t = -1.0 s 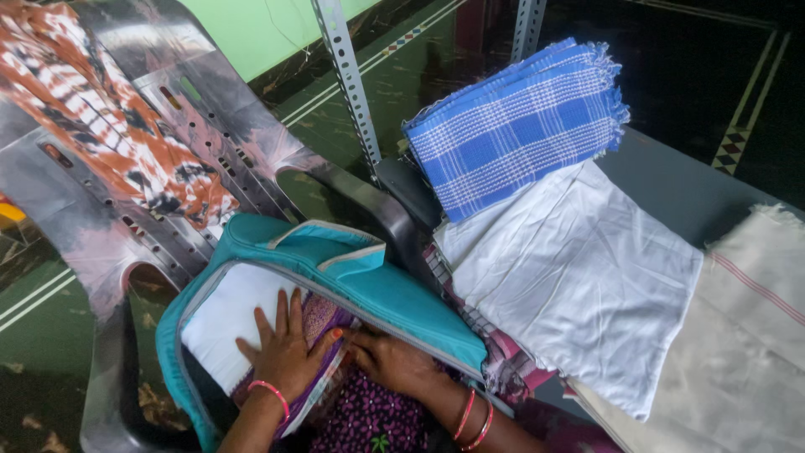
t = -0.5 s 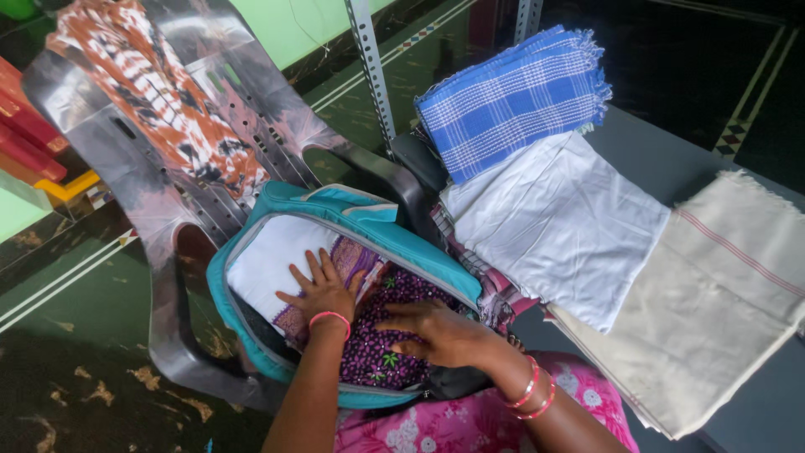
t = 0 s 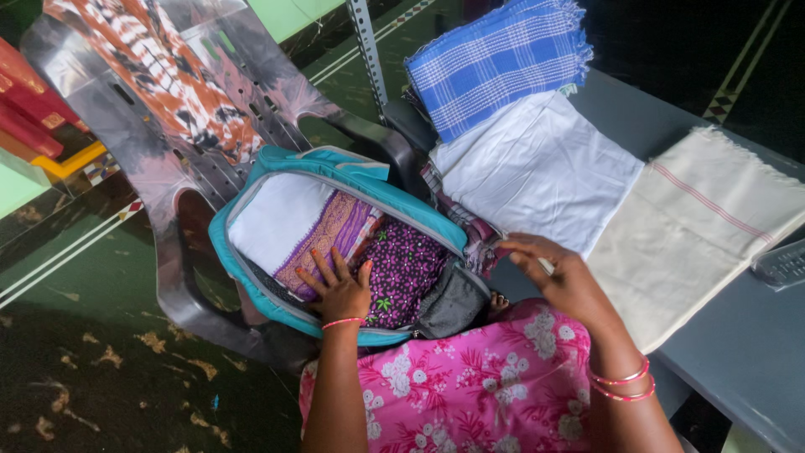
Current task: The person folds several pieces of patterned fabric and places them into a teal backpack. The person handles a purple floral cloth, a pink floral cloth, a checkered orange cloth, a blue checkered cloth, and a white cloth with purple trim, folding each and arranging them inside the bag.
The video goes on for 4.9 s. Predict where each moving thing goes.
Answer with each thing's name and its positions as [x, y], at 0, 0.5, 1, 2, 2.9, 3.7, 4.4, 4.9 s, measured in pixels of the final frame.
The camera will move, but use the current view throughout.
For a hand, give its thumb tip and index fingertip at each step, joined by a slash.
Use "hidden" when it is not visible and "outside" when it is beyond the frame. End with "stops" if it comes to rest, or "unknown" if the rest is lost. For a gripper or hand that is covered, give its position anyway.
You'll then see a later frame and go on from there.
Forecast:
plain white folded cloth: [541, 170] [541, 170] [541, 170] [541, 170] [541, 170] [541, 170] [523, 180] [533, 172]
left hand: [369, 264]/[333, 250] [370, 269]/[338, 256] [402, 279]/[384, 256] [396, 281]/[383, 263] [405, 277]/[393, 259] stops
right hand: [518, 262]/[506, 244] [522, 257]/[540, 222] [514, 247]/[524, 222] [501, 212]/[515, 202] [487, 213]/[490, 195] [586, 218]/[600, 192] [601, 160]/[625, 148] [612, 130]/[616, 126]

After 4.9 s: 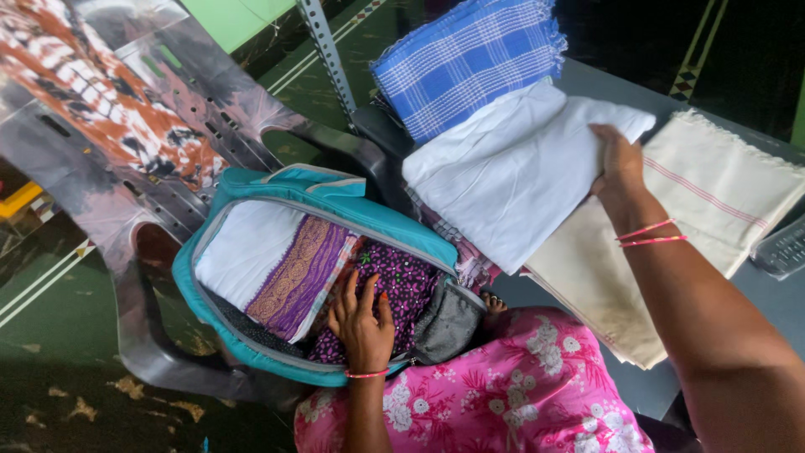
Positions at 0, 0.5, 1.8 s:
plain white folded cloth: [516, 170] [657, 50] [597, 230]
left hand: [383, 297]/[373, 275] [385, 298]/[375, 277] [515, 294]/[516, 291]
right hand: [596, 120]/[600, 115] [643, 135]/[631, 76] [690, 301]/[696, 262]

